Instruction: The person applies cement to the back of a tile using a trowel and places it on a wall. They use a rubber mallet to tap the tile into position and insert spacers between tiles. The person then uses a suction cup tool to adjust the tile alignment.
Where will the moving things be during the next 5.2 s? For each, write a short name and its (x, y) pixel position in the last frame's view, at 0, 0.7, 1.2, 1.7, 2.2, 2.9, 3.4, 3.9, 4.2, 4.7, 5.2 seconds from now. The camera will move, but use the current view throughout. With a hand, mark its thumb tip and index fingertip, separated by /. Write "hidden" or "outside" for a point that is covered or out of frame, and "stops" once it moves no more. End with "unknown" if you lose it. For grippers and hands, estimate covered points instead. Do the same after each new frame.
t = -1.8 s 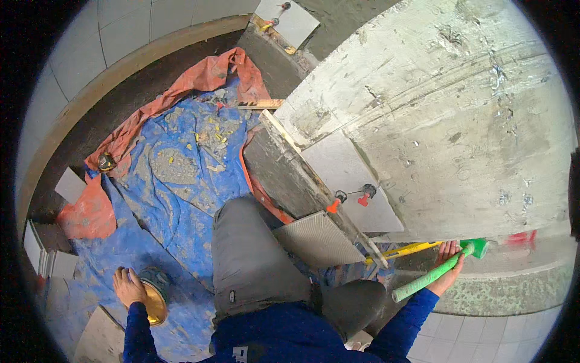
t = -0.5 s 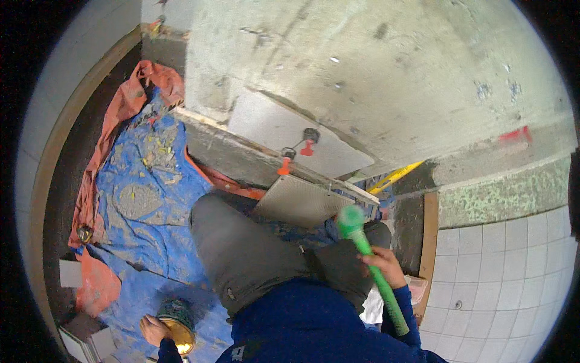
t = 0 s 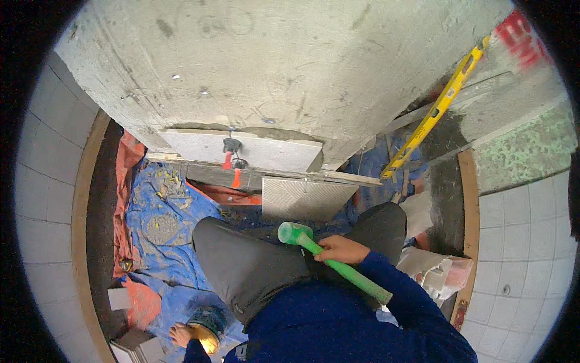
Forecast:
green rubber mallet: (326, 258) (323, 235) (314, 237) (267, 247) (256, 270) (258, 277) (259, 283) stops
trowel with blue and white handle: hidden outside outside outside outside outside outside outside (339, 287) (341, 238) (331, 229)
left hand: (179, 323)/(175, 324) (222, 327)/(202, 327) (224, 332)/(218, 334) (196, 321)/(185, 315) (173, 244)/(170, 233) (210, 201)/(209, 191) (157, 174)/(160, 168) (152, 203)/(169, 207) (173, 222)/(188, 226) (169, 222)/(186, 224) (182, 226)/(195, 227)
right hand: (316, 259)/(319, 256) (314, 239)/(316, 237) (307, 239)/(307, 237) (285, 262)/(275, 250) (268, 289)/(273, 281) outside outside outside (335, 290)/(349, 273) (340, 242)/(343, 239) (334, 236)/(339, 231)

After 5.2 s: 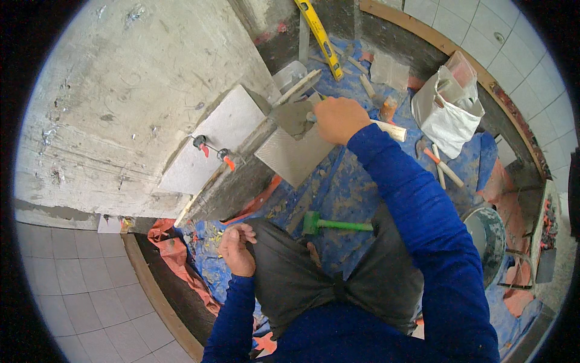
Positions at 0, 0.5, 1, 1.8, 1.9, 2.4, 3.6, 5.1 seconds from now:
trowel with blue and white handle: (312, 117) (313, 94) (310, 77) (353, 47) (376, 48) (495, 342) (339, 113) (291, 75)
left hand: (231, 232)/(243, 227) (244, 224)/(254, 222) (261, 216)/(272, 215) (273, 212)/(283, 212) (274, 211)/(284, 212) (220, 185)/(234, 174) (222, 205)/(256, 190) (255, 202)/(286, 189)
right hand: (325, 123)/(327, 119) (320, 100)/(318, 86) (315, 83)/(313, 69) (369, 61)/(369, 46) (392, 63)/(391, 49) (477, 327)/(476, 327) (325, 110)/(326, 112) (323, 81)/(325, 65)

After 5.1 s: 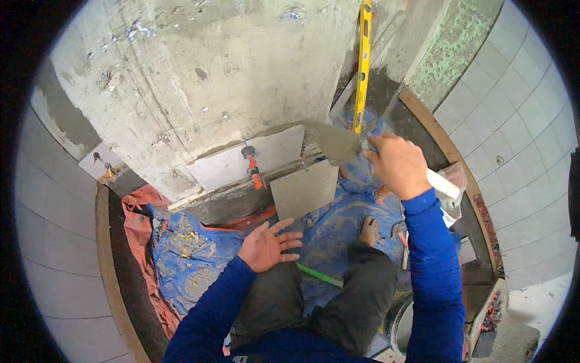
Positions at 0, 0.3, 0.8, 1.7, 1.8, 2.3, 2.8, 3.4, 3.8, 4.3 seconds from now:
trowel with blue and white handle: (364, 147) (354, 143) (323, 149) (341, 141) (384, 138) hidden outside (353, 178) (308, 154) (368, 142)
left hand: (266, 221)/(293, 221) (260, 220)/(287, 219) (254, 221)/(281, 219) (255, 221)/(282, 218) (255, 220)/(282, 218) (247, 212)/(275, 208) (248, 210)/(270, 203) (251, 227)/(271, 222) (238, 227)/(261, 222) (235, 226)/(258, 221)
right hand: (373, 158)/(378, 146) (357, 153)/(366, 146) (325, 157)/(336, 150) (352, 152)/(360, 134) (400, 167)/(411, 147) outside outside (361, 211)/(366, 188) (314, 176)/(315, 159) (361, 168)/(367, 156)

